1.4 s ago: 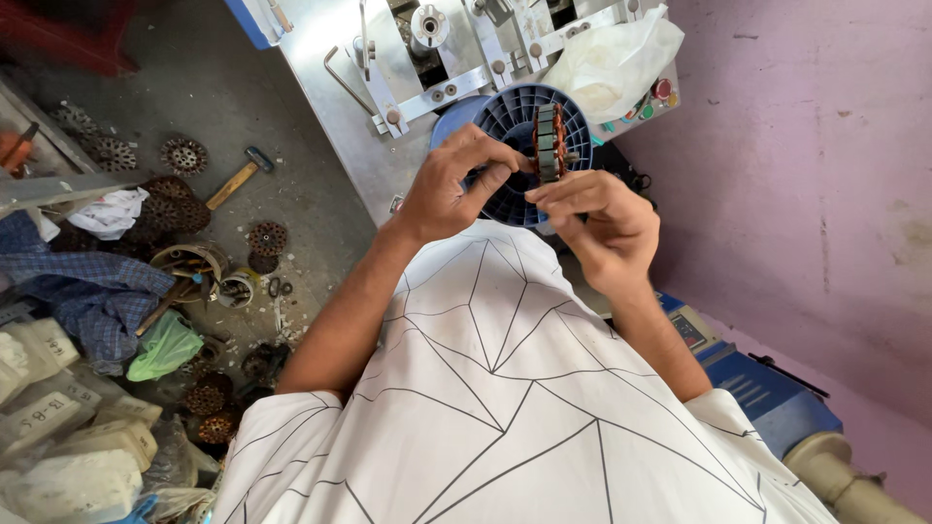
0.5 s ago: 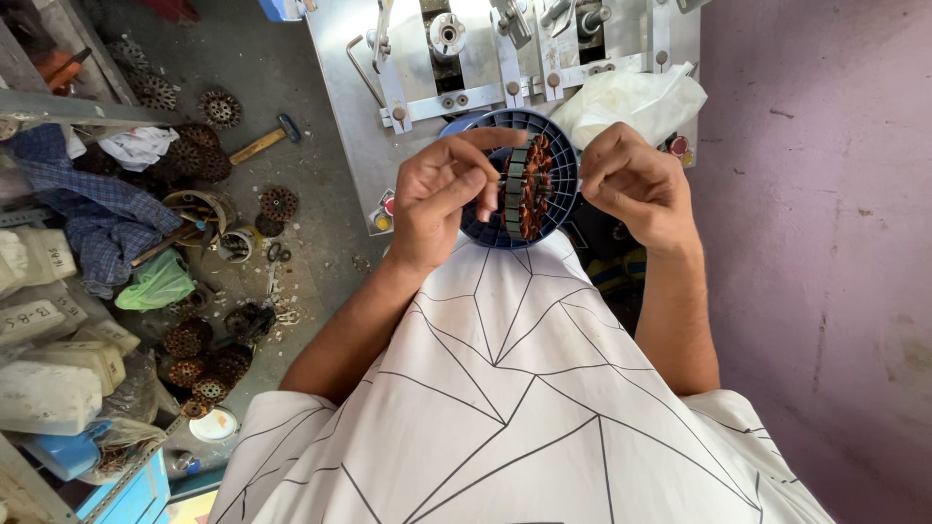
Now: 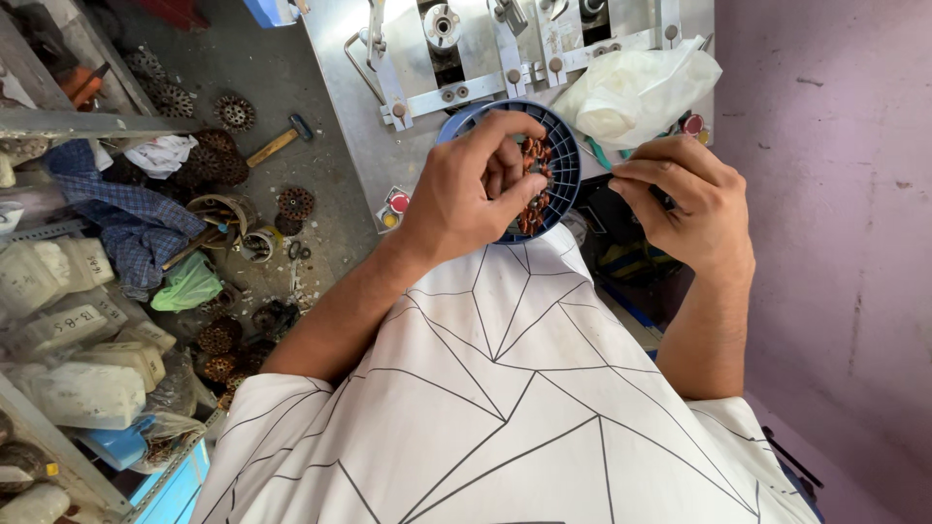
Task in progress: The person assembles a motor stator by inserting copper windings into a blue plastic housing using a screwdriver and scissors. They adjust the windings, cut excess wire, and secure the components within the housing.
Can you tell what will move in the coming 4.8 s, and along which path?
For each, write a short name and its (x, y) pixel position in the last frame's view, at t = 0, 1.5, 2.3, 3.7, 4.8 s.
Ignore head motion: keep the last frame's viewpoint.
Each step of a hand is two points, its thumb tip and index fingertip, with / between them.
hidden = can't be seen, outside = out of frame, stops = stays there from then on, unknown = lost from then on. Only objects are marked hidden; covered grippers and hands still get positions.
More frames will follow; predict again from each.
motor stator with copper windings: (530, 183) (525, 173) (515, 181) (509, 172) (510, 230)
left hand: (541, 185)/(535, 136) (520, 195)/(519, 186) (510, 204)/(509, 196) (509, 207)/(508, 198) (505, 188)/(503, 186)
right hand: (612, 175)/(620, 169) (562, 174)/(558, 165) (533, 214)/(537, 209) (546, 201)/(546, 194) (577, 192)/(581, 192)

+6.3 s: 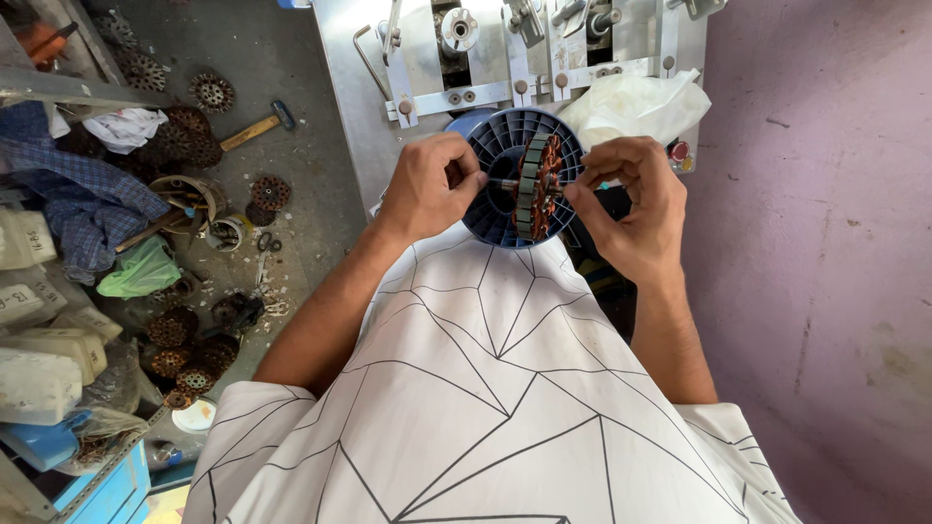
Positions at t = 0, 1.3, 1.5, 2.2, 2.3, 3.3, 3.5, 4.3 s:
motor stator with copper windings: (537, 186) (540, 167) (546, 158) (574, 154) (562, 156) (555, 172) (568, 171) (589, 158)
left hand: (479, 176)/(465, 180) (511, 178)/(509, 165) (512, 174)/(510, 162) (449, 175)/(448, 174) (490, 187)/(489, 187) (508, 176)/(506, 183) (524, 193)/(510, 187) (578, 191)/(585, 175)
right hand: (567, 184)/(599, 148) (528, 215)/(600, 146) (539, 202)/(607, 142) (507, 228)/(495, 222) (497, 240)/(491, 234) (584, 187)/(589, 183) (631, 187)/(648, 183) (666, 174)/(691, 165)

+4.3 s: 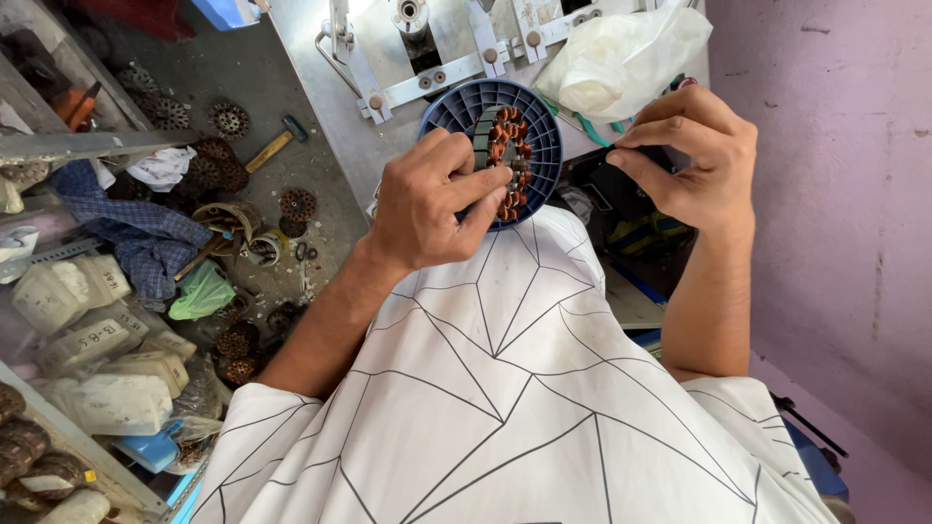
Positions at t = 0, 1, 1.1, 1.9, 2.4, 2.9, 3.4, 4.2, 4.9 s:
left hand: (499, 192)/(501, 176) (487, 183)/(481, 178) (485, 186)/(479, 181) (491, 201)/(485, 193) (487, 203)/(483, 194) (488, 202)/(484, 194) (489, 205)/(487, 196) (487, 201)/(486, 196) (497, 200)/(491, 179)
right hand: (608, 151)/(628, 140) (517, 176)/(503, 168) (518, 166)/(510, 162) (517, 176)/(517, 169) (517, 202)/(514, 200) (515, 184)/(515, 178) (515, 224)/(511, 214) (535, 184)/(538, 170) (511, 161)/(523, 155)

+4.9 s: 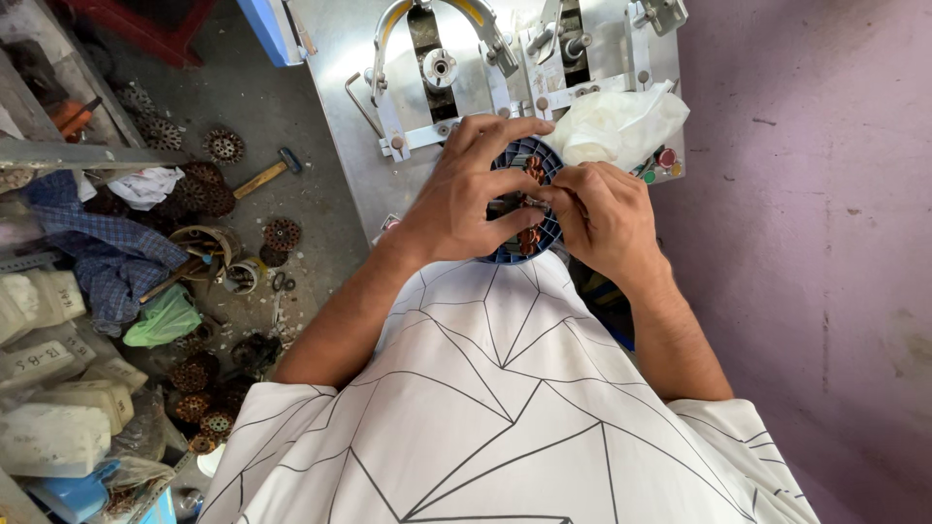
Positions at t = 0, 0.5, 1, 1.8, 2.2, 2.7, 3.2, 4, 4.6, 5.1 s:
motor stator with copper windings: (530, 196) (531, 201) (513, 210) (480, 219) (514, 203) (507, 219) (490, 222) stops
scissors with light blue handles: hidden hidden hidden hidden (630, 174) (611, 288) (551, 341) (546, 316) (542, 314) (548, 301)
left hand: (537, 218)/(535, 198) (462, 175)/(464, 177) (482, 205)/(494, 178) (387, 198)/(382, 195) (522, 216)/(522, 174) (534, 208)/(527, 199) (527, 204)/(514, 194) (536, 195)/(521, 189) (534, 193)/(519, 187) (541, 179)/(529, 185)
right hand: (549, 185)/(564, 179) (540, 200)/(552, 186) (613, 170)/(621, 167) (623, 180)/(628, 176) (639, 178)/(639, 171) (642, 312)/(635, 301) (553, 376)/(553, 352) (555, 361)/(553, 354) (547, 361)/(549, 350) (564, 346)/(552, 339)

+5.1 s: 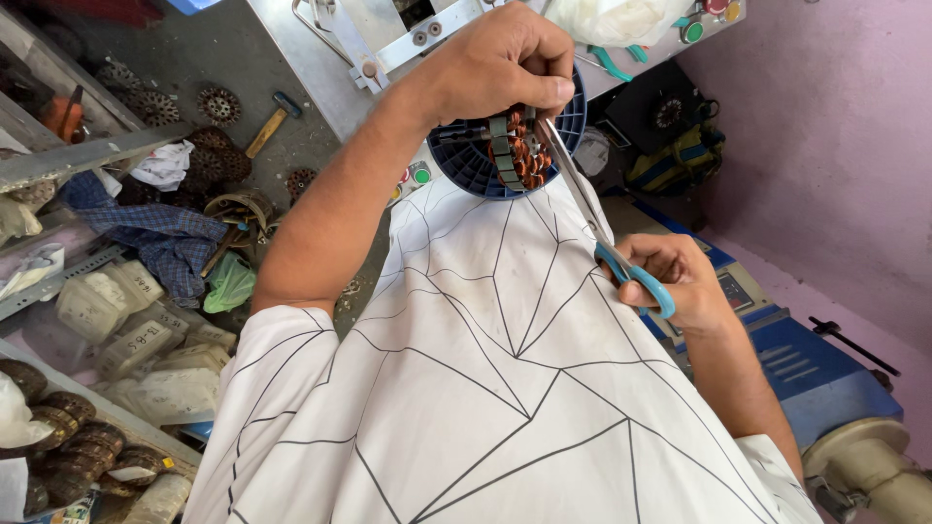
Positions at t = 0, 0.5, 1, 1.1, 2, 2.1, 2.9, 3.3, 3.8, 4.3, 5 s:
motor stator with copper windings: (518, 147) (520, 146) (522, 135) (522, 128) (547, 131) (543, 129) (546, 99) (546, 99) (546, 99) (561, 121) (604, 151)
scissors with light blue handles: (600, 236) (594, 227) (617, 207) (660, 166) outside outside stops
left hand: (566, 93)/(551, 105) (568, 92)/(554, 104) (570, 48)/(558, 67) (555, 19)/(549, 42) (629, 107)/(617, 125) (631, 120)/(620, 131) (527, 234)/(517, 218) (505, 233)/(498, 225) (549, 201)/(537, 192) (549, 174)/(548, 158) (588, 147)/(593, 138)
right hand: (625, 290)/(611, 276) (615, 274)/(606, 262) (618, 271)/(621, 248) (634, 217)/(651, 198) outside outside (531, 199)/(541, 204) (510, 200)/(519, 207) (558, 167)/(544, 169) (576, 134)/(577, 137) (637, 152)/(646, 147)

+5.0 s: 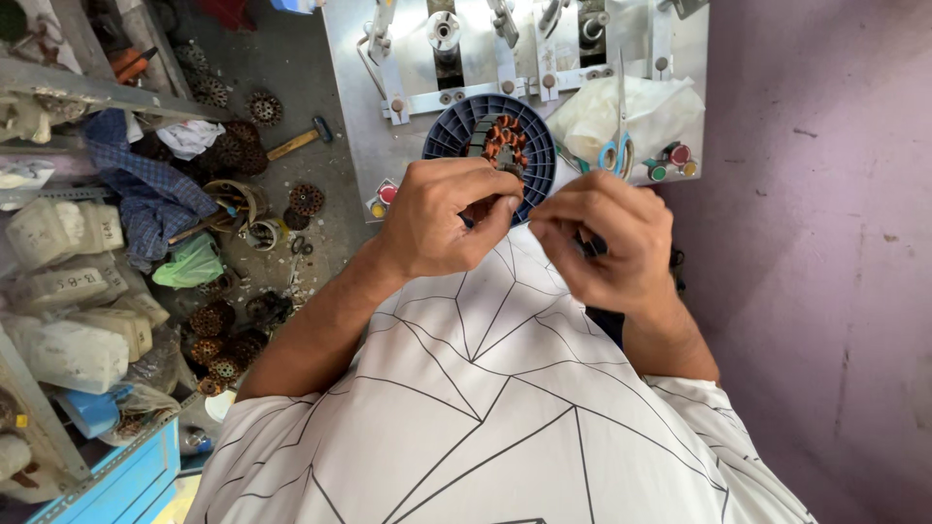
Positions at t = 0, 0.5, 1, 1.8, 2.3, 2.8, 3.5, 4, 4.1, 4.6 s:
motor stator with copper windings: (498, 148) (498, 148) (498, 148) (476, 180) (469, 188) (473, 185) (468, 179) stops
left hand: (509, 200)/(514, 194) (491, 204)/(498, 198) (471, 184)/(476, 181) (484, 184)/(482, 148) (498, 171)/(485, 146) (491, 168)/(485, 159) (485, 170)/(479, 162) (478, 166)/(472, 164) (471, 165)/(468, 160) (476, 169)/(470, 170)
right hand: (542, 217)/(545, 211) (525, 165)/(530, 162) (535, 183)/(541, 175) (518, 158)/(520, 157) (507, 162)/(506, 154) (518, 168)/(517, 153) (517, 143)/(524, 136) (489, 197)/(499, 186) (494, 209)/(505, 199) (527, 152)/(536, 151)

